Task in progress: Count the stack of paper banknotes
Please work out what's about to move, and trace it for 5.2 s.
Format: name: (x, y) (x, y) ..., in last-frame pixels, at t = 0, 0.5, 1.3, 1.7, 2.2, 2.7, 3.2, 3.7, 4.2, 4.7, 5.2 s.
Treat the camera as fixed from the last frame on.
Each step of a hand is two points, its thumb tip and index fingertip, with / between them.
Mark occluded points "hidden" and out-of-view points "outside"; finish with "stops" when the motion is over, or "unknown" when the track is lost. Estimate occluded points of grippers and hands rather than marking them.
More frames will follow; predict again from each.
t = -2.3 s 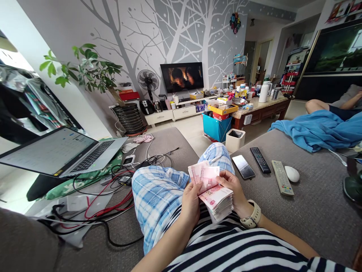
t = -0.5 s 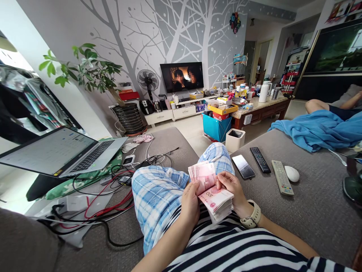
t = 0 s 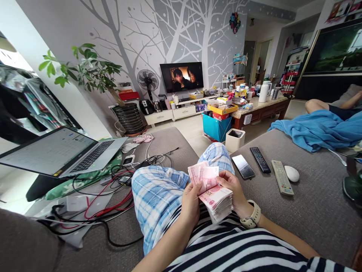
stack of pink banknotes: (212, 191) (212, 191) (212, 190) (212, 190) (212, 190) (212, 190) (211, 185) (207, 163) (205, 174) stops
left hand: (203, 182)/(204, 179) (199, 180)/(202, 178) (198, 181)/(202, 180) (199, 181)/(202, 180) (200, 181)/(203, 181) (203, 181)/(204, 178) (197, 176)/(201, 176) (197, 161)/(199, 161) (196, 170)/(199, 168) stops
right hand: (216, 178)/(218, 179) (217, 177)/(218, 181) (217, 177)/(219, 181) (217, 177)/(219, 181) (218, 175)/(220, 182) (217, 177)/(219, 177) (215, 171)/(217, 175) (209, 154)/(210, 156) (207, 165)/(209, 166) stops

